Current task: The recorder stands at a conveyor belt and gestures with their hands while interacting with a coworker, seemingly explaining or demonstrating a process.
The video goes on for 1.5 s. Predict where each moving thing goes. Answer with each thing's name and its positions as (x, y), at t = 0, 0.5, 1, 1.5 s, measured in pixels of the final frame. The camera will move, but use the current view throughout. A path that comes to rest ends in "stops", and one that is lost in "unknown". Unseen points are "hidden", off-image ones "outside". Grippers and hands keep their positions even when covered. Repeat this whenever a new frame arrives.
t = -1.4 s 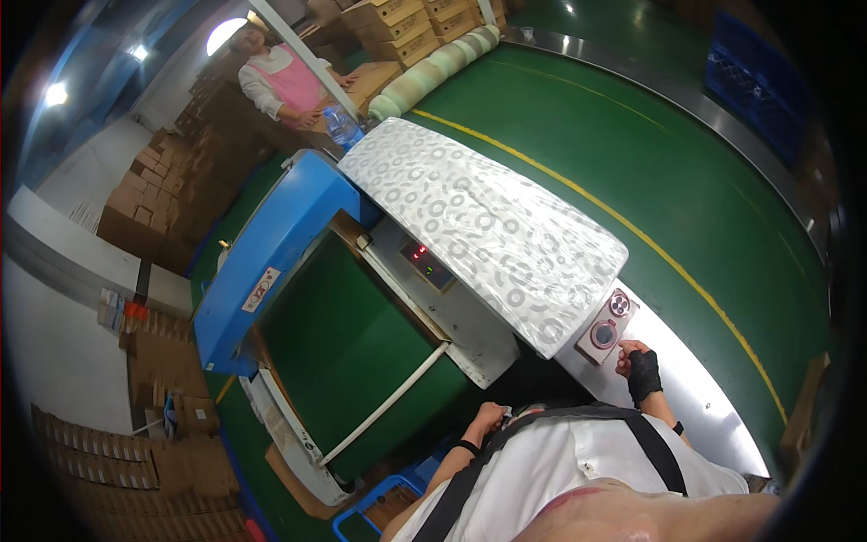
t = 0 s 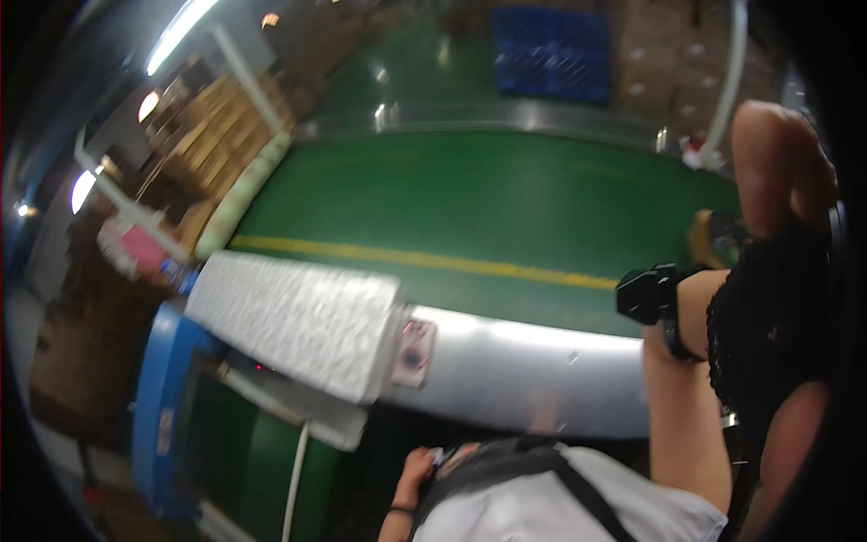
small white paper piece: (436, 455) (442, 445) (449, 433) (456, 419)

